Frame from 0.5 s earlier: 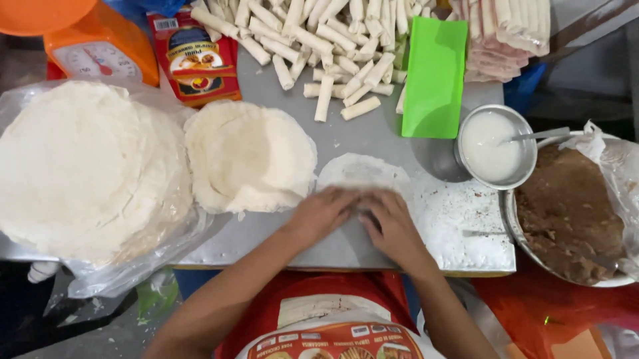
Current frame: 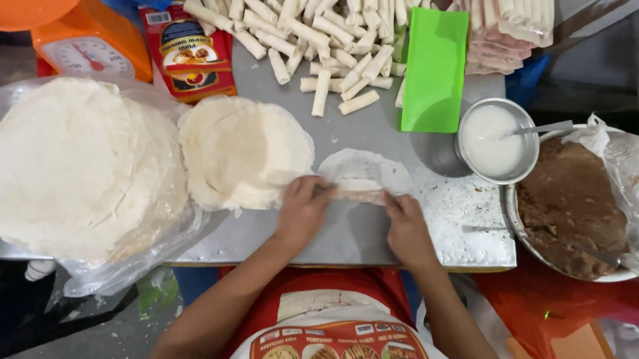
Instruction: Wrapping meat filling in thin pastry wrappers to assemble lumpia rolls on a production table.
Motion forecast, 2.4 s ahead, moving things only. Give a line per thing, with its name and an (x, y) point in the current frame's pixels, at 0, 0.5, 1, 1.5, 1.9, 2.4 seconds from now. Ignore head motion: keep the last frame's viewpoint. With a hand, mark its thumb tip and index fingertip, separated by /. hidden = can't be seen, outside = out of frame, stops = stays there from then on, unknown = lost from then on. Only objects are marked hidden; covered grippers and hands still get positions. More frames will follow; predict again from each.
thin lumpia wrapper with meat filling: (363, 179) (363, 183) (347, 200) stops
left hand: (328, 199)/(331, 191) (329, 202)/(331, 199) (337, 233)/(346, 212) (348, 216)/(350, 204) (337, 219)/(335, 217) (339, 202)/(341, 199)
right hand: (394, 215)/(384, 194) (399, 208)/(388, 197) (356, 233)/(347, 215) (351, 220)/(351, 208) (356, 216)/(352, 215) (357, 202)/(353, 202)

